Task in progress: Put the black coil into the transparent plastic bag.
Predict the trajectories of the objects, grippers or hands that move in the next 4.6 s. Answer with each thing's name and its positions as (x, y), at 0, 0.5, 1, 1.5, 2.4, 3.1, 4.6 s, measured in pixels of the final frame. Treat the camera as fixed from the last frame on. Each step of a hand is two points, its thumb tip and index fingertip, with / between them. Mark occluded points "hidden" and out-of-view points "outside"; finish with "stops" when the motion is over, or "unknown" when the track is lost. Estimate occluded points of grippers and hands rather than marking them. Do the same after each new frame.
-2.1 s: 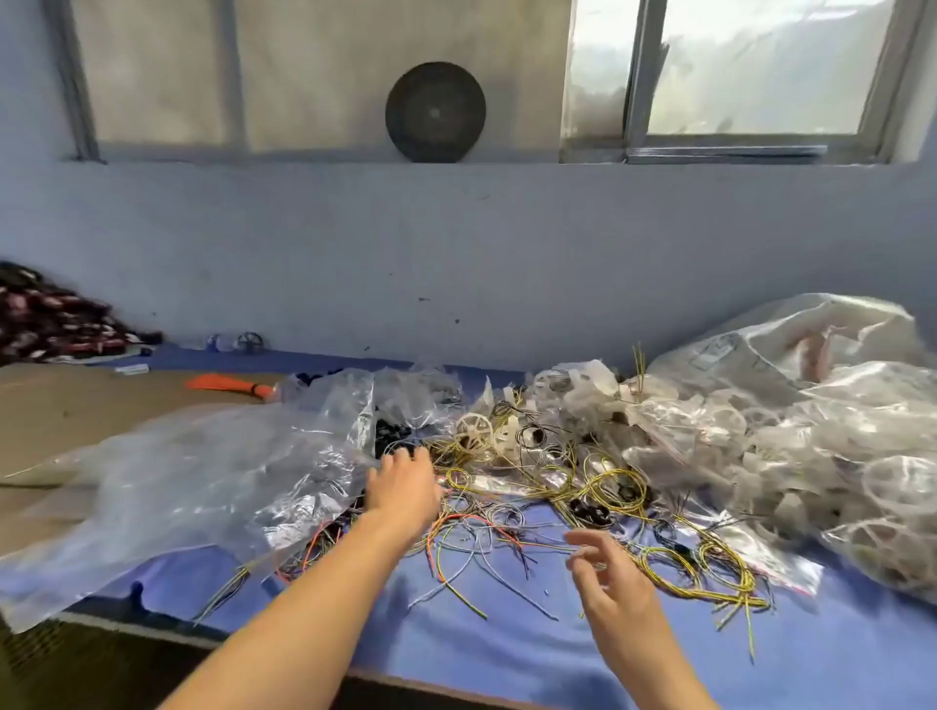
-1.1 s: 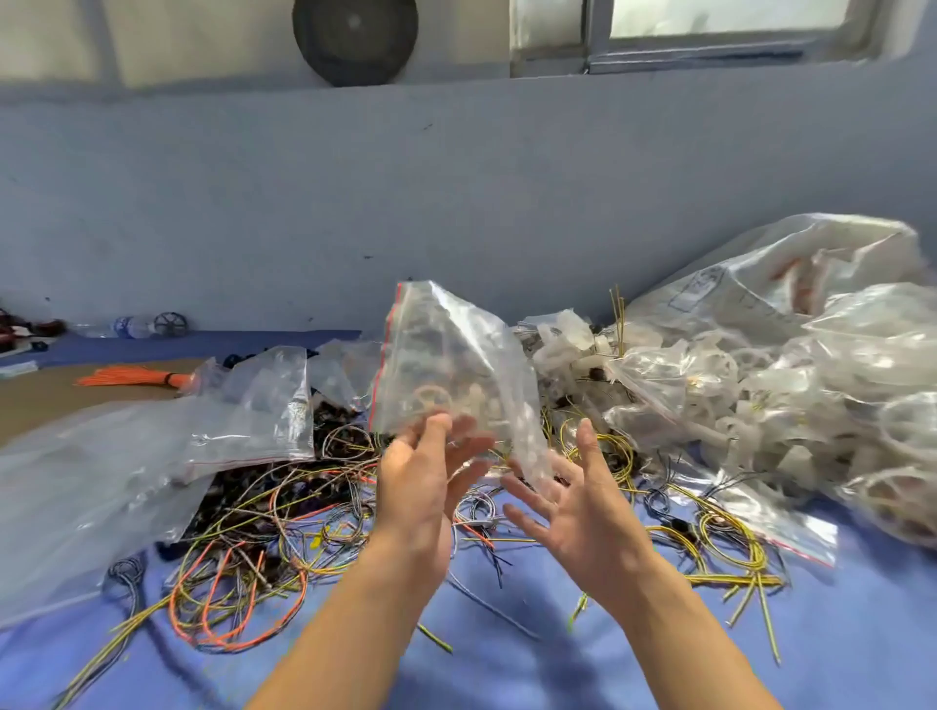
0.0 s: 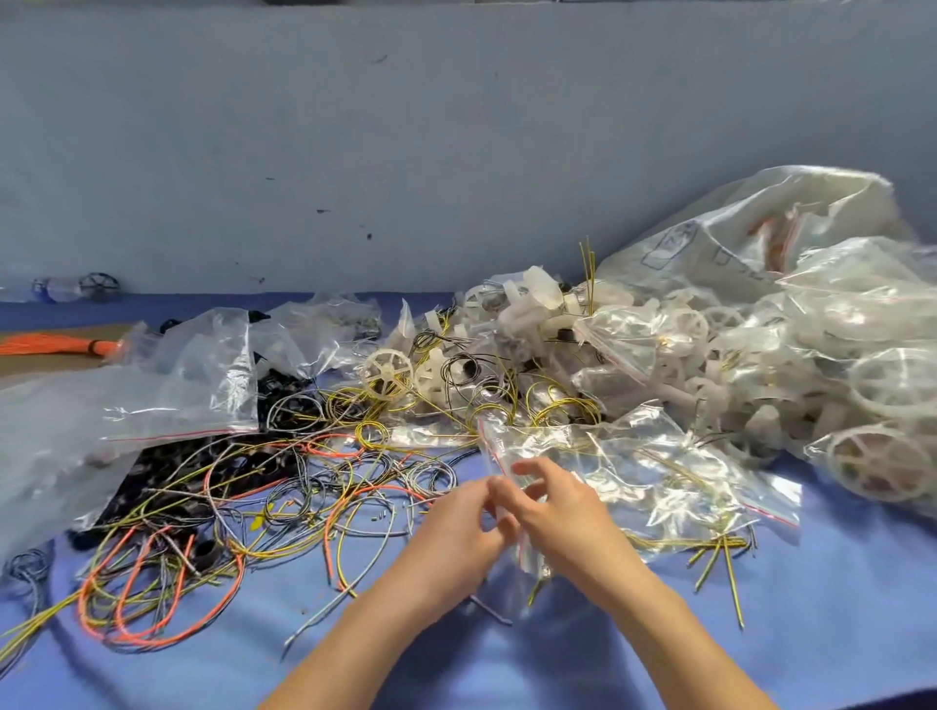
transparent zip bag with red seal: (593, 495) (590, 486) (604, 478) (603, 480) (603, 480) (603, 480) (584, 486)
gray wire coil: (429, 477) (435, 474) (441, 470) (446, 417) (442, 427) (453, 392) (628, 522)
left hand: (514, 517)/(529, 507) (463, 483)/(481, 490) (446, 483)/(446, 479) (436, 411)/(450, 405) (399, 427)/(403, 432) (439, 419)/(469, 423) (564, 521)/(561, 495)
right hand: (494, 477)/(507, 467) (577, 453)/(579, 475) (538, 472)/(545, 478) (468, 423)/(480, 374) (528, 451)/(514, 456) (445, 430)/(459, 437) (506, 455)/(493, 439)

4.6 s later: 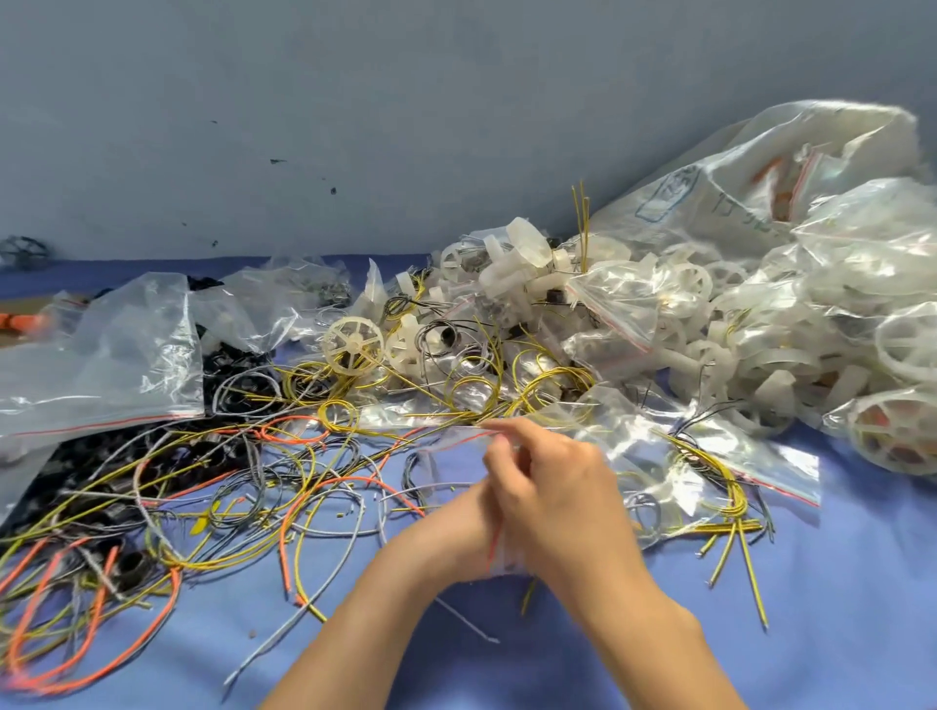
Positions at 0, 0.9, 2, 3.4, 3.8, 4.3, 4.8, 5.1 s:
transparent zip bag with red seal: (586, 476) (535, 510) (545, 528) stops
gray wire coil: (638, 517) (593, 514) stops
black wire coil: (242, 515) hidden (409, 436) (421, 474) (416, 472) (412, 431) (406, 425) (376, 423)
left hand: (561, 514)/(555, 481) (251, 509)/(253, 502) (390, 409)/(401, 385) (382, 439)/(413, 434) (370, 445)/(385, 432) (292, 409)/(296, 386) (385, 405)/(395, 369) (371, 405)/(410, 414)
right hand: (493, 441)/(477, 421) (427, 434)/(426, 449) (453, 418)/(421, 419) (427, 443)/(405, 433) (444, 451)/(412, 431) (503, 439)/(462, 421) (460, 440)/(425, 422) (393, 452)/(383, 436)

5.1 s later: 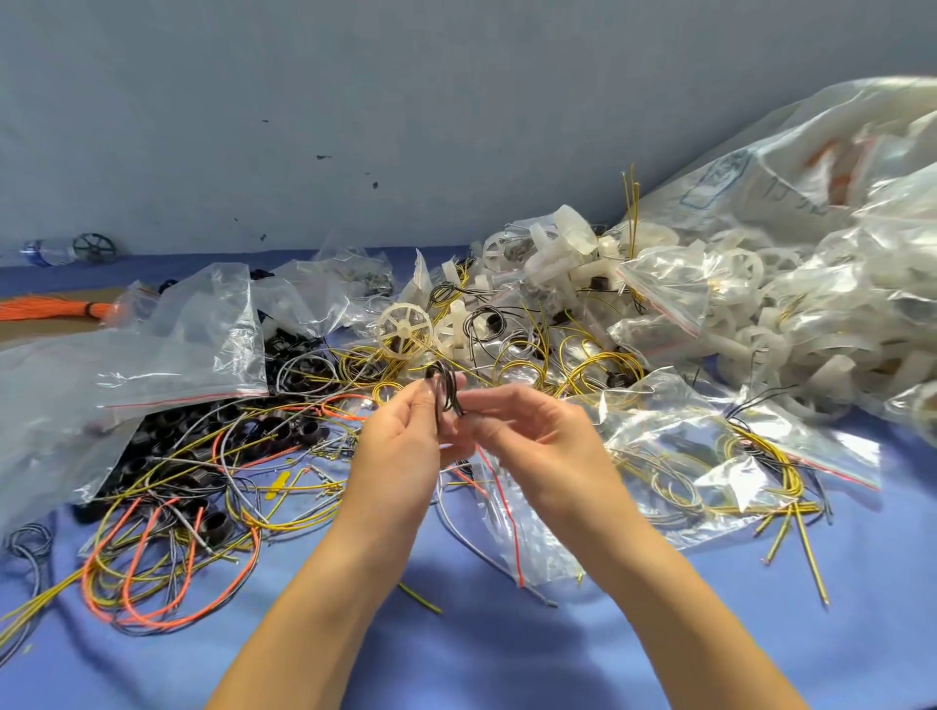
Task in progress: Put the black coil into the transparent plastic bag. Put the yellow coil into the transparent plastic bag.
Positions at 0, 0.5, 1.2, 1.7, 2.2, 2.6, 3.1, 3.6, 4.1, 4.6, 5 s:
transparent zip bag with red seal: (630, 480) (630, 480) (620, 443) (616, 473) (528, 491) (516, 493) (594, 537) stops
black wire coil: (445, 392) (419, 422) hidden hidden hidden (673, 540) stops
yellow wire coil: (518, 376) (518, 376) (518, 376) (518, 376) (518, 376) (518, 376) (517, 375) (507, 337) (491, 343) (506, 346) (518, 353)
left hand: (435, 379)/(473, 387) (407, 407)/(436, 422) (536, 455)/(541, 459) unknown
right hand: (459, 420)/(451, 405) (459, 446)/(488, 407) (483, 433)/(475, 424) (474, 419)/(462, 424) (585, 396)/(568, 390) (610, 447)/(596, 410) (669, 408)/(646, 390) (638, 396)/(617, 370) (529, 353)/(533, 308) (538, 334)/(525, 338) (543, 332)/(523, 333)

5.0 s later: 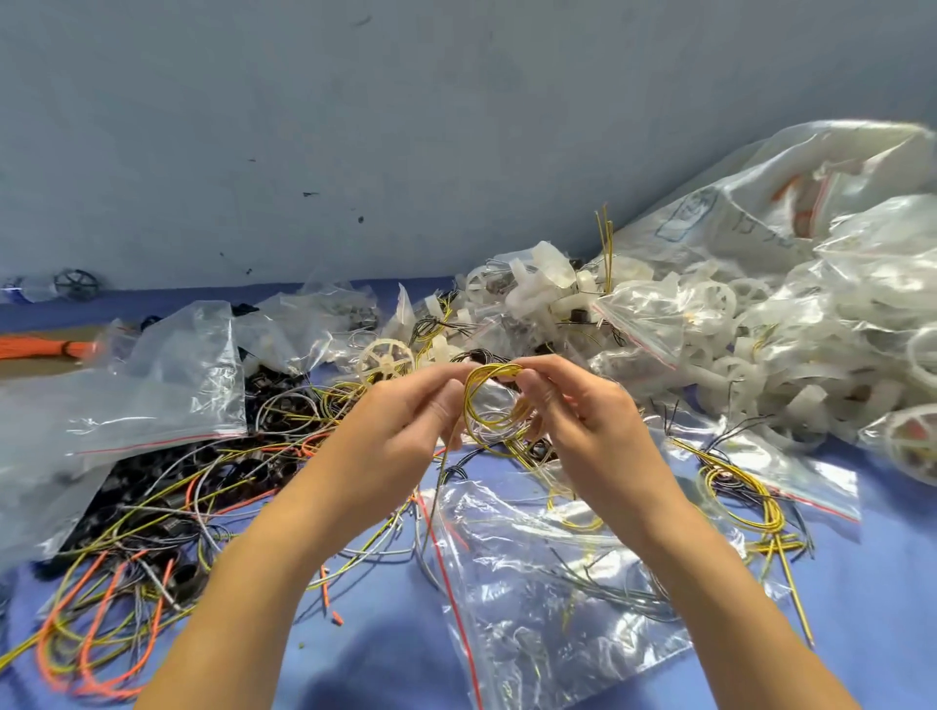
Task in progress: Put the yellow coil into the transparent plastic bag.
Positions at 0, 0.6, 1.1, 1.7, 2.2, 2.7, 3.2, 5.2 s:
transparent zip bag with red seal: (578, 578) (578, 578) (578, 578) (578, 578) (578, 578) (578, 578) (601, 585) (594, 548)
yellow wire coil: (495, 397) (480, 389) (452, 373) (485, 360) (519, 387) (502, 413) (405, 542) (629, 578)
left hand: (462, 386)/(497, 380) (428, 358)/(454, 341) (343, 343)/(363, 338) (403, 323)/(427, 345) (451, 363)/(464, 378) (473, 444)/(484, 490) (360, 540)/(369, 553) (492, 483)/(519, 500)
right hand: (519, 376)/(500, 377) (512, 395)/(501, 415) (573, 391)/(545, 411) (515, 383)/(498, 362) (524, 400)/(506, 394) (518, 399)/(502, 379) (452, 515)/(472, 490) (568, 433)/(559, 457)

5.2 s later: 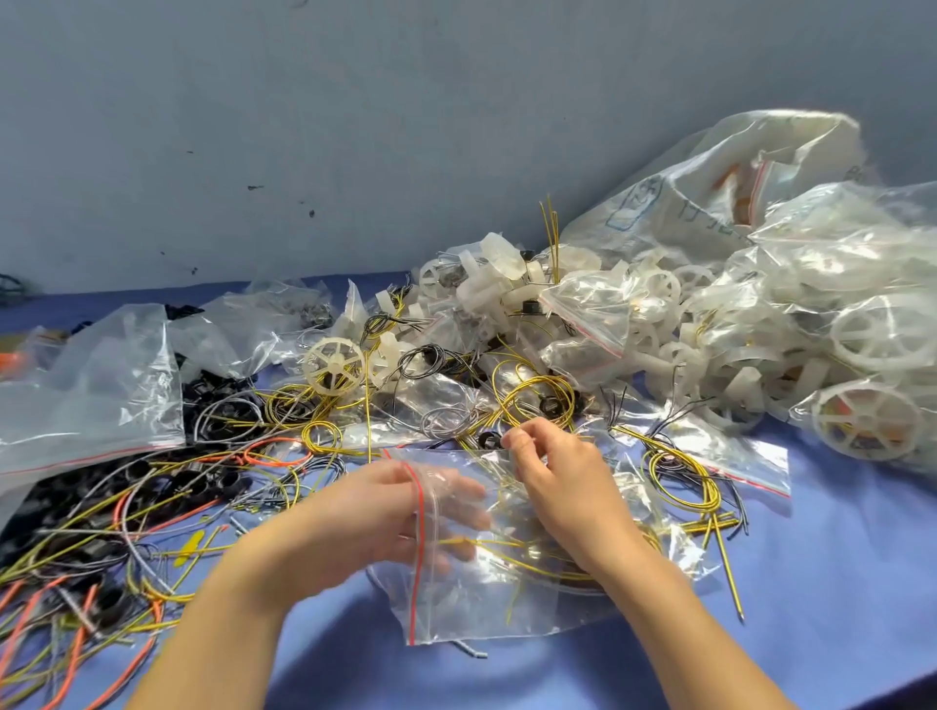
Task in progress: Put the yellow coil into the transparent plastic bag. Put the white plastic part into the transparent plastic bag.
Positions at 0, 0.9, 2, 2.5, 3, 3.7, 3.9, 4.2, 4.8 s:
transparent zip bag with red seal: (534, 542) (535, 536) (535, 536) (535, 536) (535, 536) (521, 528) (524, 541) (517, 547) (517, 547)
yellow wire coil: (571, 568) (606, 560) stops
small black plastic ring: (492, 439) (492, 439) hidden (442, 426) (346, 474) (417, 556) (442, 585) stops
left hand: (436, 482)/(464, 498) (406, 390)/(403, 368) (505, 423)/(504, 405) (465, 428)/(453, 414) (337, 460)/(347, 461) (324, 476)/(355, 467) (191, 483)/(220, 466) (204, 475)/(219, 455) (355, 388)/(363, 372)
right hand: (512, 427)/(506, 451) (644, 359)/(621, 348) (555, 441)/(543, 432) (565, 425)/(556, 424) (423, 573)/(357, 554) (418, 500)/(387, 507) (406, 494)/(360, 492) (386, 516)/(356, 523) (522, 397)/(498, 379)

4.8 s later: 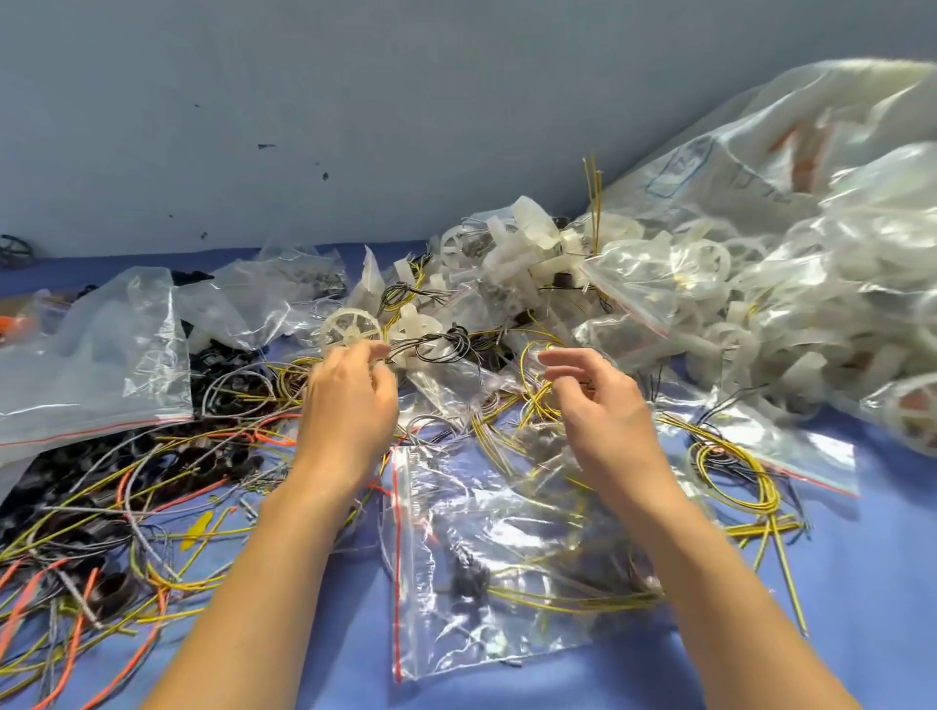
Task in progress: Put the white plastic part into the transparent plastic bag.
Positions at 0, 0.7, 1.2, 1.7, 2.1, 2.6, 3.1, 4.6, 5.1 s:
transparent zip bag with red seal: (542, 556) (542, 556) (542, 556) (542, 556) (542, 556) (542, 556) (582, 544) (576, 557) hidden
white plastic wheel with stem: (512, 256) (518, 247) (475, 327) (397, 365) (299, 426) (333, 507) (328, 463) hidden hidden
white plastic wheel with stem: (534, 223) (534, 223) (524, 397) (443, 369) (409, 405) (429, 424) (399, 468) stops
left hand: (376, 362)/(384, 345) (530, 280)/(508, 249) (507, 342)/(513, 353) (374, 379)/(364, 360) (252, 433)/(287, 447) (278, 468)/(301, 508) (282, 457)/(315, 471) (455, 516)/(482, 528) unknown
right hand: (561, 378)/(535, 357) (632, 347)/(616, 323) (541, 317)/(523, 318) (411, 362)/(412, 344) (420, 401)/(391, 362) (451, 371)/(464, 358) (430, 514)/(429, 471) (392, 483)/(391, 472) unknown

